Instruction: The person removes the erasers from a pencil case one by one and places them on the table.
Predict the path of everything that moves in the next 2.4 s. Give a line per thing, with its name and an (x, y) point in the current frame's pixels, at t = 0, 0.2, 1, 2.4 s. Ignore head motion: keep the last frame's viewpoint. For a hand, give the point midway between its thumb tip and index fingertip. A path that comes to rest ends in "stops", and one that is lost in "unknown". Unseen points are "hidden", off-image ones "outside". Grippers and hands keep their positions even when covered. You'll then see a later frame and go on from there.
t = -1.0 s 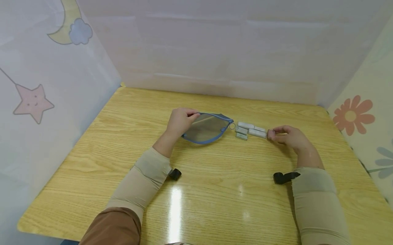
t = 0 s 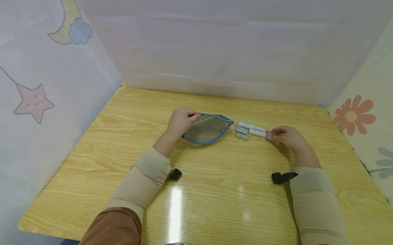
left hand: (205, 115) (205, 115) (206, 118) (207, 138)

